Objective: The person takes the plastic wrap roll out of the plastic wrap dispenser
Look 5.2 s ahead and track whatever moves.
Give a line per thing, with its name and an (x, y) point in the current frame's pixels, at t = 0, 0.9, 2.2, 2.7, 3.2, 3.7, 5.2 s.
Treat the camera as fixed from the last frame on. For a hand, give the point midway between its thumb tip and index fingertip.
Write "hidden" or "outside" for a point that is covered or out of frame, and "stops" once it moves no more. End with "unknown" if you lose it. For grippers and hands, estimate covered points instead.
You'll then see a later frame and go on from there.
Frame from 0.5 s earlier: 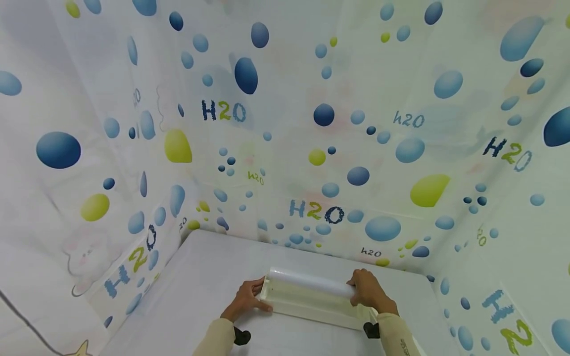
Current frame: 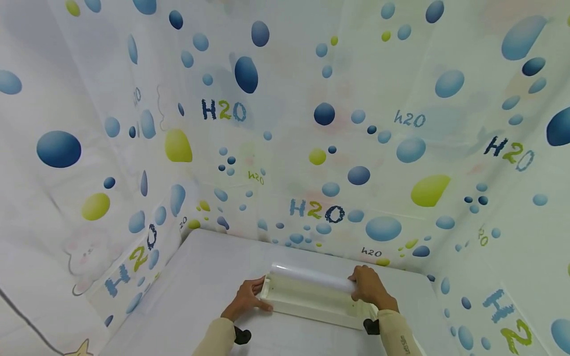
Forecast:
clear plastic wrap roll: (315, 278) (317, 273) (318, 268) stops
right hand: (345, 286) (345, 282) (346, 277) (345, 276) stops

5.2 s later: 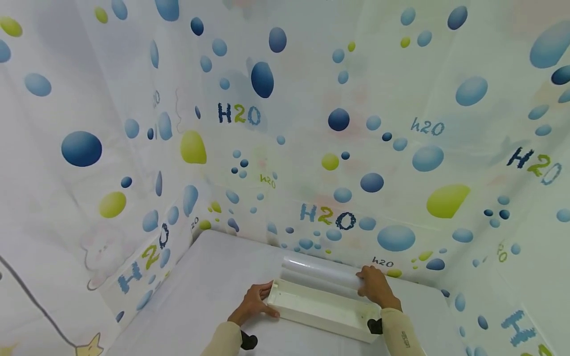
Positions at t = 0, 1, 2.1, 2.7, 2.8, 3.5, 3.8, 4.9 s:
clear plastic wrap roll: (325, 273) (326, 274) (324, 278) (324, 277) (324, 277) (323, 278) (323, 278) (317, 289)
right hand: (351, 283) (351, 282) (349, 288) (348, 286) (348, 286) (346, 286) (346, 287) (339, 300)

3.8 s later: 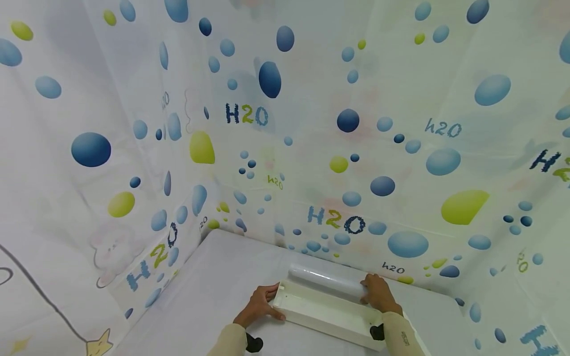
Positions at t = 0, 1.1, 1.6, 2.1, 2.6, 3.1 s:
clear plastic wrap roll: (330, 282) (324, 293) (323, 298) (322, 298) (327, 290) (327, 290)
left hand: (277, 299) (271, 306) (267, 309) (267, 309) (274, 304) (275, 303)
right hand: (354, 292) (346, 305) (344, 311) (343, 310) (347, 300) (348, 300)

